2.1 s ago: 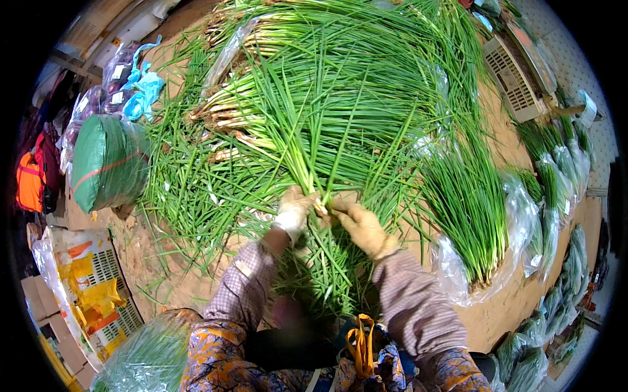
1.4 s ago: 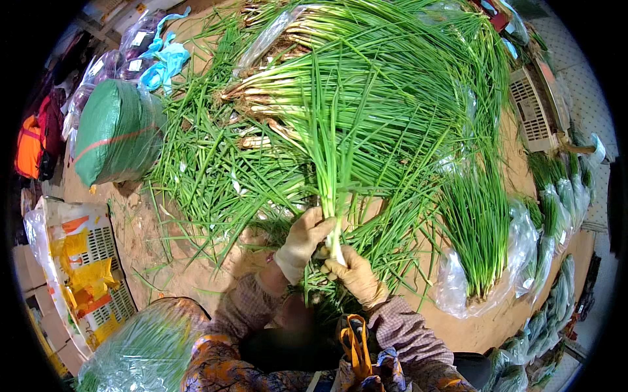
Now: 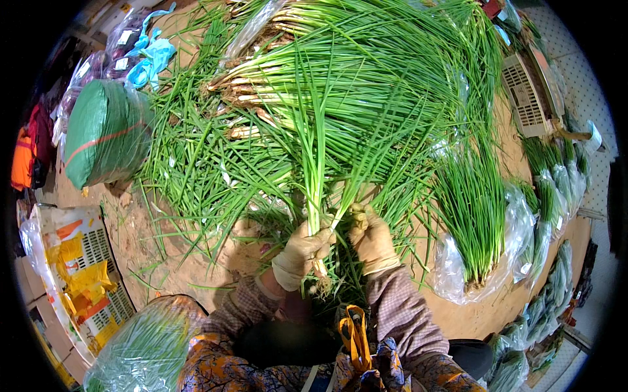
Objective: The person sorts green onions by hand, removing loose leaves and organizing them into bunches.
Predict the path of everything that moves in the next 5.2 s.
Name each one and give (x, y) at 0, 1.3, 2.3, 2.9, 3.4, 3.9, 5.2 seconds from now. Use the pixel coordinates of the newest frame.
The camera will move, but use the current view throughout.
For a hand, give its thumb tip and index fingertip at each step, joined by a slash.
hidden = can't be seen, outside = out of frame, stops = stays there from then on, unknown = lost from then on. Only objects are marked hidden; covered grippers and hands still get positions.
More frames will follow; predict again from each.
bunch of green onions: (316, 176) (328, 178) (335, 163) (342, 191) (361, 167) (478, 190) hidden
left hand: (323, 228)/(329, 222) (321, 231)/(326, 217) (319, 230)/(321, 214) (334, 248)/(340, 244) (297, 162)/(314, 148) (207, 180)/(207, 163) (276, 157)/(261, 126)
right hand: (363, 206)/(352, 207) (335, 215)/(334, 206) (327, 205)/(332, 205) (367, 171)/(374, 175) (377, 219)/(386, 191) (486, 227)/(500, 211) (392, 261)/(390, 244)

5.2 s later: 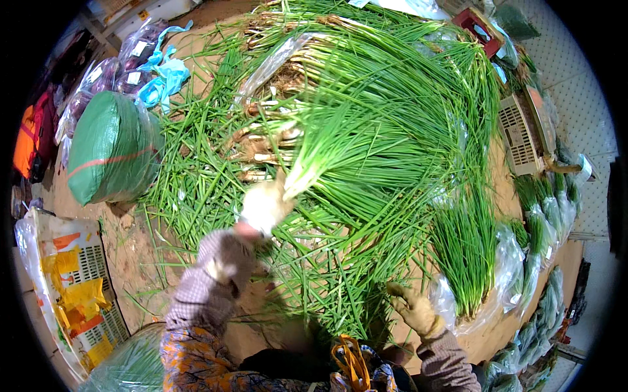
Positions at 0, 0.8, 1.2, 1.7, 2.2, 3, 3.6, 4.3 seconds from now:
bunch of green onions: (319, 157) (299, 175) (329, 207) (316, 205) (320, 209) (315, 206) (319, 205) (320, 212)
left hand: (294, 202)/(281, 170) (306, 225)/(341, 227) (333, 265)/(350, 263) (320, 262)/(342, 265) (336, 272)/(344, 271) (334, 279)/(335, 267) (336, 276)/(336, 259) (334, 277)/(331, 263)
right hand: (396, 302)/(395, 287) (481, 306)/(469, 274) (356, 260)/(349, 254) (345, 236)/(352, 234) (344, 244)/(348, 240) (339, 277)/(344, 272) (329, 263)/(328, 237) (350, 302)/(358, 303)

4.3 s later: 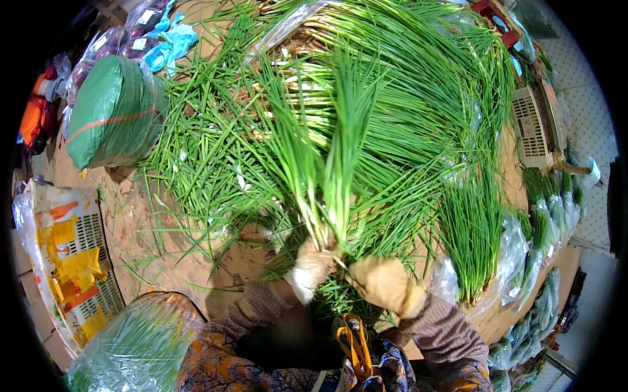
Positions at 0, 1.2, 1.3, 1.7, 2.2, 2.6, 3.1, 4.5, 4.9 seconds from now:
bunch of green onions: (324, 176) (335, 178) (327, 179) (323, 178) (334, 184) (334, 176) (328, 175) (369, 188) (467, 146)
left hand: (335, 246)/(333, 232) (341, 244)/(345, 241) (339, 242)/(347, 240) (333, 241)/(338, 237) (324, 240)/(324, 228) (329, 240)/(327, 224) (348, 257)/(341, 217) (342, 262)/(343, 245) (486, 185)/(473, 159)
right hand: (352, 274)/(360, 276) (349, 214)/(356, 219) (352, 214)/(354, 217) (383, 215)/(372, 222) (352, 222)/(345, 222) (349, 222)/(345, 218) (334, 242)/(356, 206) (462, 158)/(450, 155) (437, 235)/(471, 174)

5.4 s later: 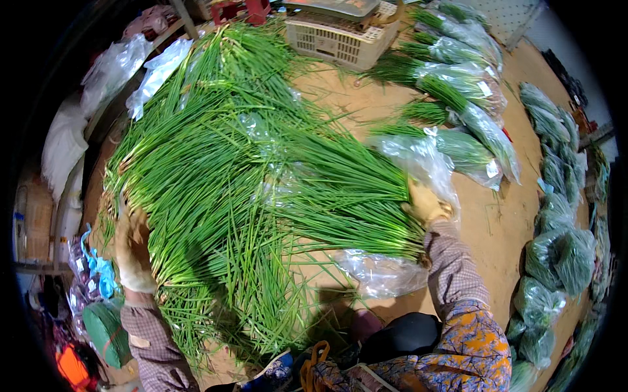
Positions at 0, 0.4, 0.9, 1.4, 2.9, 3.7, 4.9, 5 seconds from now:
bunch of green onions: hidden hidden hidden (179, 279) (188, 261) (183, 277) (185, 288) (183, 288)
left hand: (124, 225)/(129, 209) (176, 320)/(170, 315) (167, 281)/(162, 268) (161, 307)/(154, 296) (198, 322)/(202, 312) (211, 317)/(212, 311) (204, 325)/(194, 312) (207, 323)/(208, 313)
right hand: (403, 206)/(405, 173) (364, 197)/(362, 165) (296, 284)/(268, 262) (287, 320)/(278, 304) (213, 285)/(212, 288) (199, 303)/(205, 302) (192, 311)/(194, 304) (197, 317)/(197, 312)

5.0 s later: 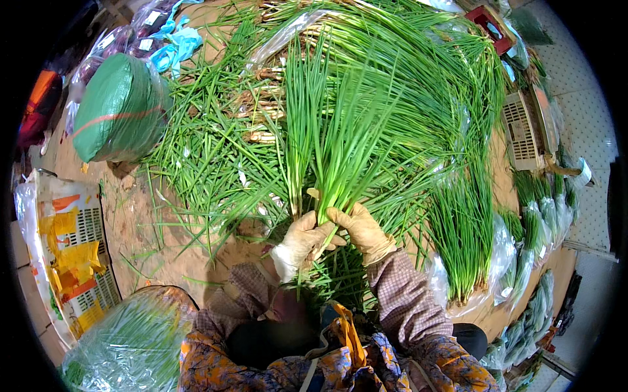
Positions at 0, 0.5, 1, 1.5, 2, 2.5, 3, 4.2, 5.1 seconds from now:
bunch of green onions: (341, 167) (333, 167) (334, 174) (346, 178) (308, 124) (404, 149) hidden hidden hidden
bunch of green onions: (299, 142) (299, 142) (299, 142) (299, 142) (299, 142) (299, 142) (285, 142) (321, 154) (319, 160)
left hand: (329, 222)/(334, 212) (326, 224)/(326, 210) (328, 229)/(331, 218) (332, 232)/(335, 225) (296, 199)/(310, 193) (352, 247)/(360, 239) (292, 206)/(281, 199) (320, 231)/(317, 207) (317, 237)/(311, 199)
right hand: (329, 208)/(324, 200) (332, 202)/(334, 189) (359, 187)/(359, 188) (368, 159)/(368, 162) (430, 138)/(434, 148) (410, 201)/(418, 187) (453, 221)/(458, 207) (308, 202)/(316, 188) (312, 226)/(316, 215)

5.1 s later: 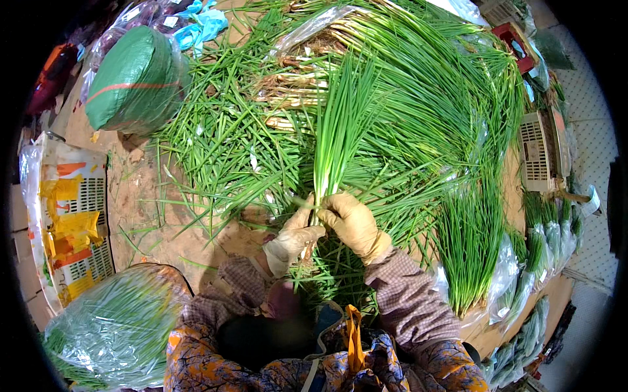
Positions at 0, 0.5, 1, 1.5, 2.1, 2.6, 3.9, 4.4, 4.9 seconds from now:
bunch of green onions: (335, 152) (345, 160) (337, 171) (336, 173) (331, 171) (333, 173) (333, 174) (344, 174) (339, 177)
left hand: (322, 231)/(321, 192) (316, 212)/(322, 194) (327, 216)/(332, 214) (324, 221)/(327, 216) (329, 219)/(328, 214) (324, 229)/(324, 223) (322, 224)/(322, 217) (320, 218)/(325, 222) (314, 219)/(322, 217)
right hand: (319, 220)/(325, 209) (346, 243)/(350, 228) (341, 208)/(344, 213) (351, 185)/(362, 170) (391, 195)/(385, 197) (437, 181)/(431, 177) (331, 279)/(330, 279) (327, 219)/(328, 218) (343, 232)/(342, 228)

